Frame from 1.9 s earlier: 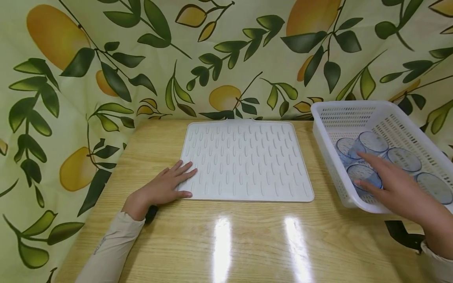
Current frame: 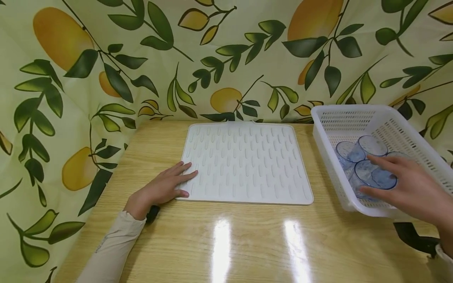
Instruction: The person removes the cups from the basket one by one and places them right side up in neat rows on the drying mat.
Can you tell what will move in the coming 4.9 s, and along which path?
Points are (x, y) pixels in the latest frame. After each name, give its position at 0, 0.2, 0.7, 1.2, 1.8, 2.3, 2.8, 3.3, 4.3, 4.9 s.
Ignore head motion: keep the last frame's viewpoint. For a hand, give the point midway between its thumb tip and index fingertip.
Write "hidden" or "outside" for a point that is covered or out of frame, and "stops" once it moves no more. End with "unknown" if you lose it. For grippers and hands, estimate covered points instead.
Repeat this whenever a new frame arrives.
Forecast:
clear blue cup: (370, 176) (368, 174) (368, 169) (357, 165) (348, 166) (328, 164) (304, 159) (283, 157) (233, 147) (222, 140)
right hand: (372, 174) (368, 171) (368, 164) (357, 162) (349, 165) (326, 163) (303, 158) (281, 155) (232, 144) (221, 135)

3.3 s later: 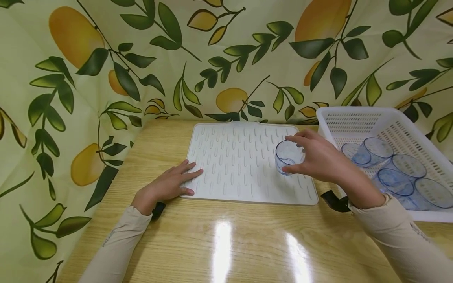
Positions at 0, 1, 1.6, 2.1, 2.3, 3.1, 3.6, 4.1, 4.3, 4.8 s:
clear blue cup: (289, 156) (238, 146) (228, 140) (217, 136) stops
right hand: (287, 155) (237, 144) (226, 135) (216, 132) (214, 132) (214, 132) (215, 132) (229, 134) (233, 136) (253, 148)

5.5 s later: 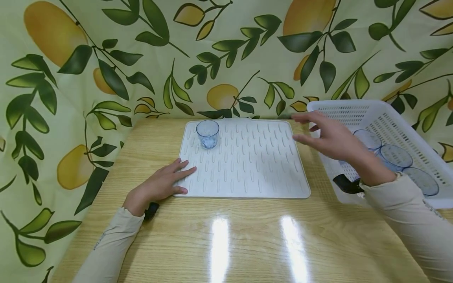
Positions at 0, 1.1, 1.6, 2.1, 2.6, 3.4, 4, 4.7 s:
clear blue cup: (367, 140) (367, 140) (360, 143) (360, 143) (360, 143) (360, 139) (362, 132) (373, 128)
right hand: (296, 129) (362, 130) (363, 137) (363, 138) (365, 139) (368, 134) (371, 127) (382, 119)

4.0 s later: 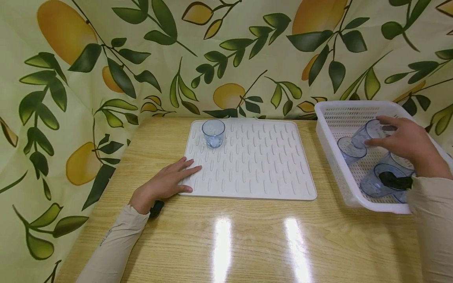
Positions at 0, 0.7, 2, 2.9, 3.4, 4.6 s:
clear blue cup: (372, 134) (385, 130) (373, 139) (348, 140) (331, 145) (268, 144)
right hand: (381, 129) (394, 121) (379, 132) (349, 137) (332, 143) (267, 141)

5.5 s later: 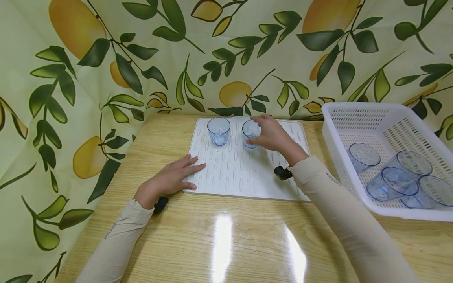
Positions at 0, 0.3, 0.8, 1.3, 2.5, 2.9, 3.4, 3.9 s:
right hand: (252, 130) (248, 128) (247, 128) (248, 127) (281, 144) (292, 143) (366, 118) (369, 122)

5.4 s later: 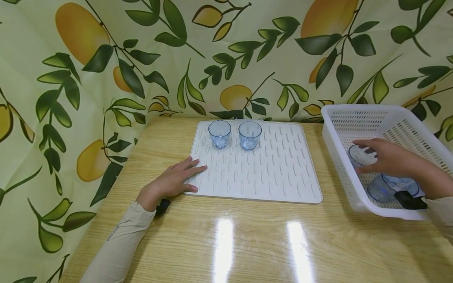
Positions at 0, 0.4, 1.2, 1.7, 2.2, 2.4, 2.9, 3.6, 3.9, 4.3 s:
clear blue cup: (362, 158) (371, 150) (378, 147) (379, 149) (363, 151) (359, 152) (344, 157) (320, 157) (306, 152) (297, 141)
right hand: (360, 159) (374, 149) (383, 142) (383, 142) (366, 147) (361, 149) (344, 155) (320, 154) (306, 147) (297, 137)

